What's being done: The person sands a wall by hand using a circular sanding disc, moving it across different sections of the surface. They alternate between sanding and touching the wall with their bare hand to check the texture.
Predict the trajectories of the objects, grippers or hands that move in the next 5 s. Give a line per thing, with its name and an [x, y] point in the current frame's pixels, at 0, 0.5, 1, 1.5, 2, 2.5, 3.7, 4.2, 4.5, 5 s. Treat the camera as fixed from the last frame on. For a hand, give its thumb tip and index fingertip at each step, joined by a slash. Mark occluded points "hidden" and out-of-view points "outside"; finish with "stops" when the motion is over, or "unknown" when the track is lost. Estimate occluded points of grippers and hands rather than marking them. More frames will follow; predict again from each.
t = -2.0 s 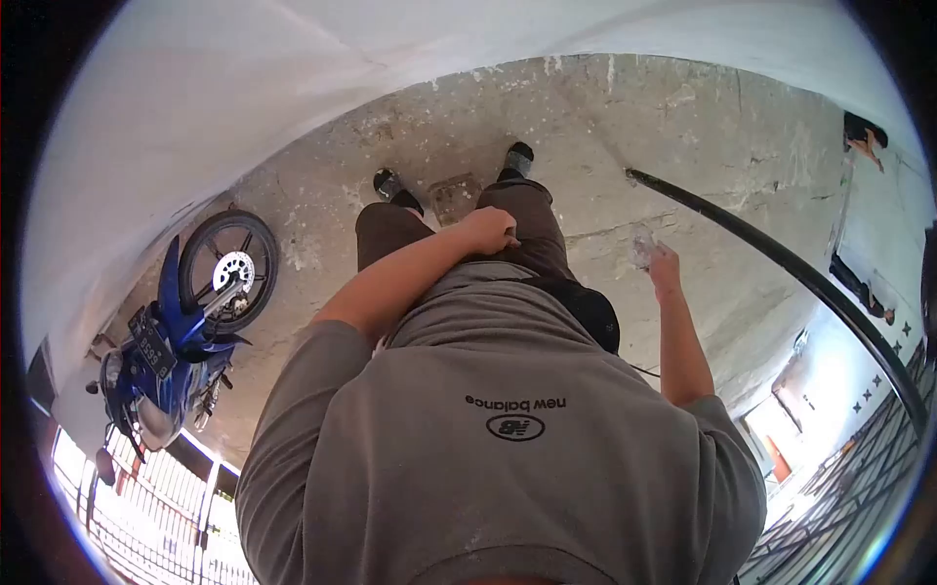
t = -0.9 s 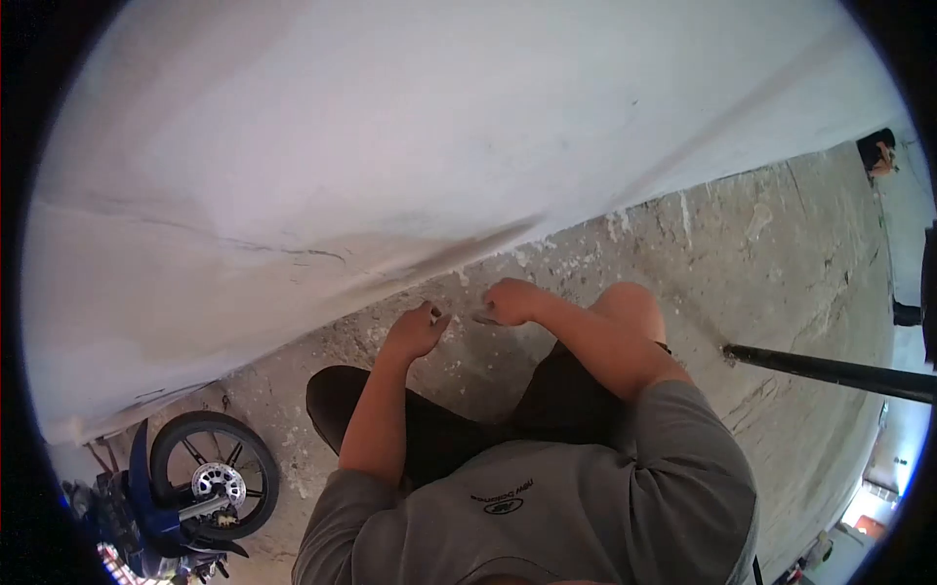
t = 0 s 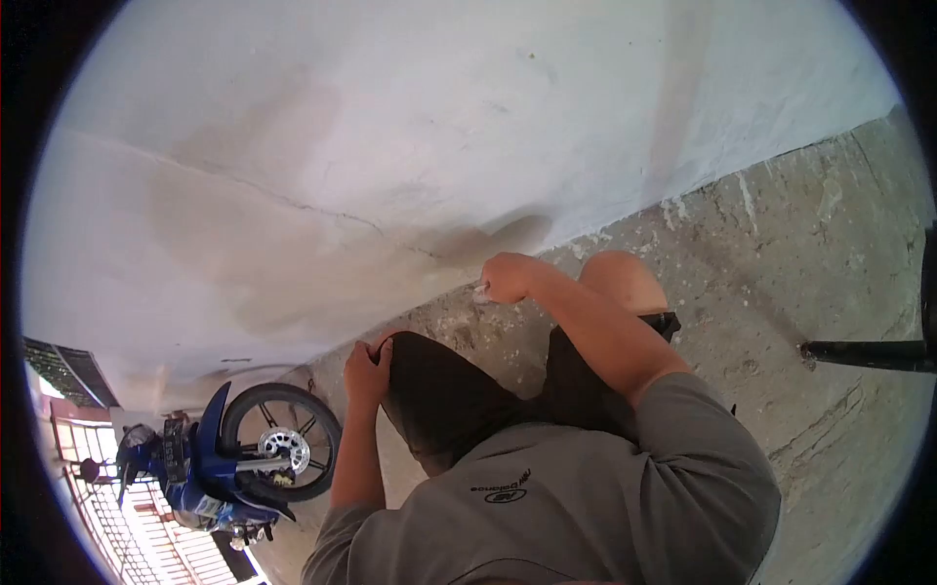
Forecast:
round pale sanding disc: [482, 292] [479, 295] [481, 257] [510, 274] [510, 271] [521, 82] [708, 118] [705, 97] [702, 80] [710, 73]
left hand: [387, 345]/[371, 358] [426, 420]/[401, 428] [398, 346]/[385, 334] [405, 468]/[430, 391] [419, 458]/[417, 414] [395, 396]/[393, 331] [481, 324]/[475, 299] [502, 282]/[497, 257] [476, 295]/[466, 272] [451, 301]/[444, 277]
right hand: [483, 298]/[499, 295] [481, 296]/[487, 290] [471, 257]/[480, 255] [484, 249]/[496, 254] [494, 254]/[508, 257] [516, 98]/[520, 72] [724, 103]/[708, 98] [711, 80]/[696, 81] [690, 72]/[688, 75] [687, 104]/[699, 84]

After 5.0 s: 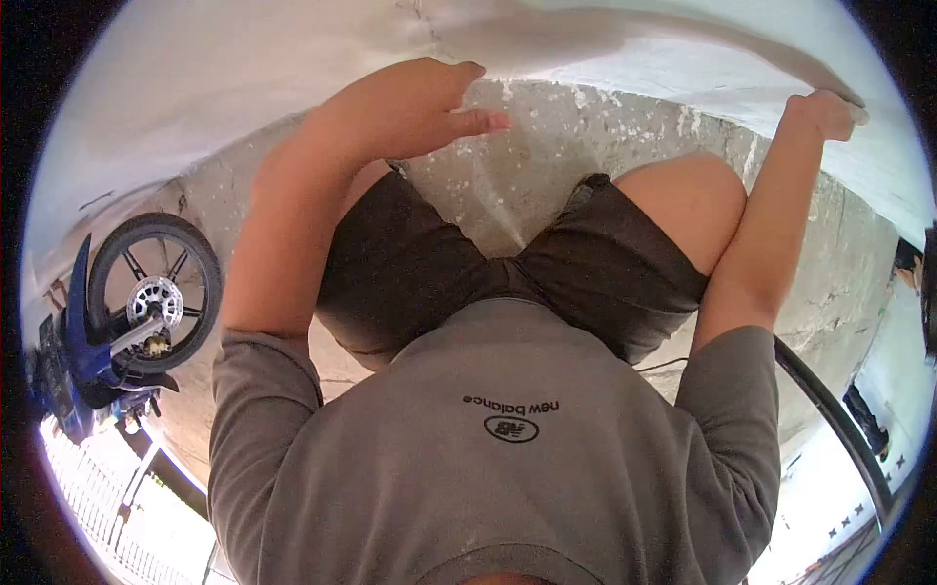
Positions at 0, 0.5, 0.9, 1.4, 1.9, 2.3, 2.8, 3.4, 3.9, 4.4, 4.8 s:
round pale sanding disc: [854, 114] [878, 105] [816, 110] [780, 105] [795, 109] [811, 106] [883, 107] hidden hidden hidden hidden
left hand: [494, 121]/[473, 73] [500, 129]/[481, 69] [518, 141]/[487, 87] [521, 141]/[502, 76] [516, 135]/[496, 75] [513, 138]/[494, 76] [523, 147]/[489, 97] [524, 155]/[487, 108] [507, 138]/[470, 94] [519, 138]/[484, 89] [526, 134]/[487, 88]
right hand: [816, 100]/[834, 102] [846, 65]/[868, 79] [824, 95]/[815, 93] [809, 110]/[792, 94] [832, 111]/[826, 99] [841, 115]/[827, 101] unknown

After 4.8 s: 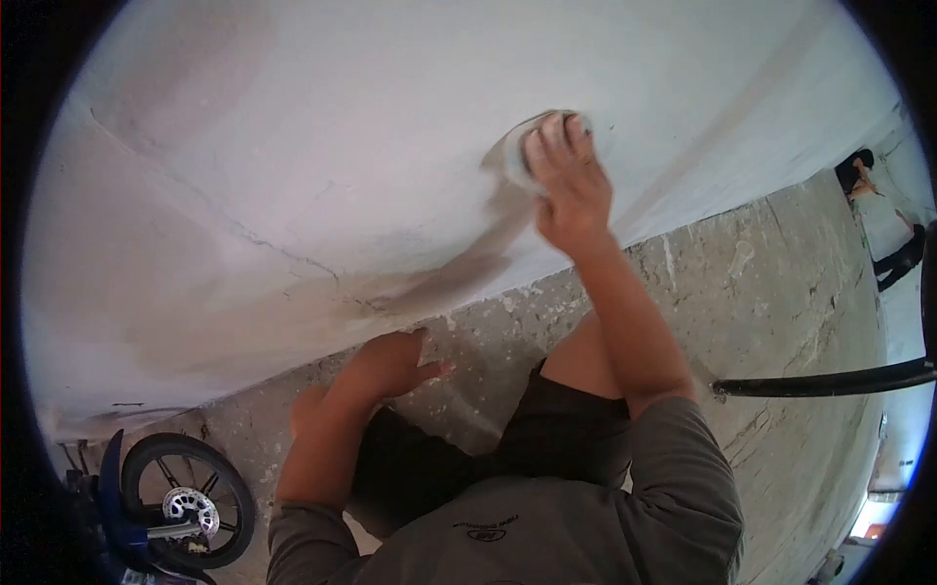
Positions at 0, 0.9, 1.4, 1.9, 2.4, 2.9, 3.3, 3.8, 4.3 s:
round pale sanding disc: [543, 149] [571, 130] [637, 135] [591, 134] [618, 126] [529, 149] [492, 174] [433, 207] [457, 200]
left hand: [447, 373]/[417, 345] [453, 378]/[424, 343] [443, 372]/[414, 337] [447, 383]/[421, 343] [448, 384]/[423, 345] [432, 373]/[403, 331] [427, 367]/[397, 328] stops
right hand: [557, 166]/[567, 118] [560, 154]/[588, 108] [623, 143]/[644, 110] [581, 158]/[592, 109] [589, 152]/[606, 105] [511, 189]/[509, 139] [489, 203]/[486, 158] [455, 230]/[422, 210] [463, 234]/[437, 200]

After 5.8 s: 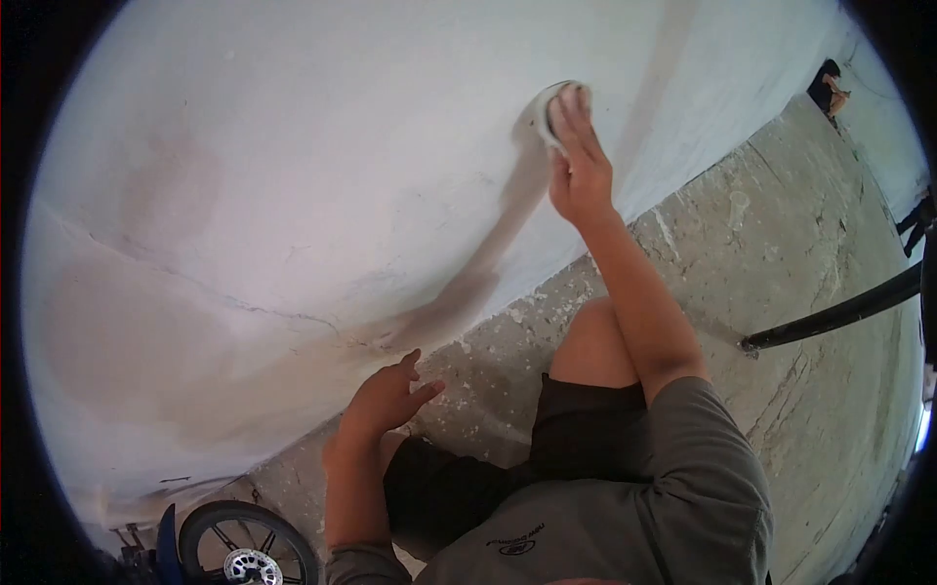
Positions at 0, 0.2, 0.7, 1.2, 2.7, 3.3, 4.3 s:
round pale sanding disc: [559, 116] [636, 133] [645, 130] [635, 153] [624, 155] [633, 153] [635, 148]
right hand: [563, 138]/[572, 96] [622, 126]/[634, 107] [637, 128]/[638, 117] [640, 142]/[628, 138] [622, 149]/[622, 143] [627, 149]/[620, 145] [627, 135]/[639, 124]

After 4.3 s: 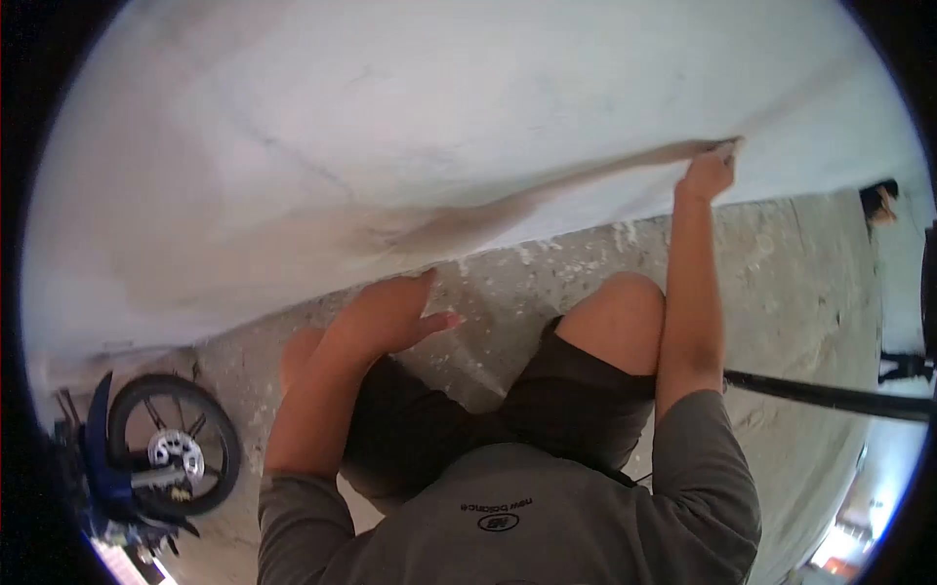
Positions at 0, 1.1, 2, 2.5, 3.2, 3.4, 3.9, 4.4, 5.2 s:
round pale sanding disc: [725, 152] [718, 154] [695, 160] [729, 143] [732, 139] [732, 150] [730, 130] [725, 149] [729, 145]
right hand: [725, 138]/[735, 133] [730, 143]/[722, 130] [710, 149]/[700, 139] [736, 137]/[726, 126] [726, 137]/[729, 128] [729, 140]/[739, 132] [731, 125]/[729, 121] [734, 142]/[720, 129] [702, 154]/[711, 148]

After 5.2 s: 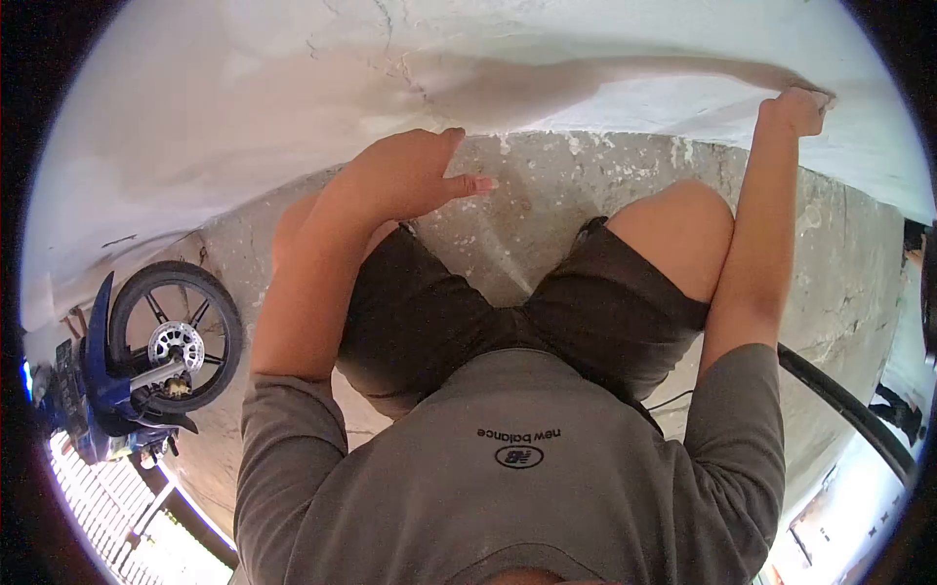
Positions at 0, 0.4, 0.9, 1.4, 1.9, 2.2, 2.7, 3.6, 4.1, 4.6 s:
round pale sanding disc: [817, 99] [824, 98] [821, 96] [843, 85] hidden hidden hidden hidden hidden hidden
left hand: [484, 190]/[457, 134] [491, 192]/[457, 140] [493, 190]/[461, 139] [490, 185]/[459, 131] [493, 181]/[463, 123] [492, 177]/[461, 124] [499, 182]/[461, 146] [496, 177]/[458, 149] [503, 180]/[471, 144] [498, 170]/[463, 138]
right hand: [788, 95]/[797, 94] [821, 88]/[811, 75] [833, 90]/[817, 71] [847, 87]/[836, 71] unknown

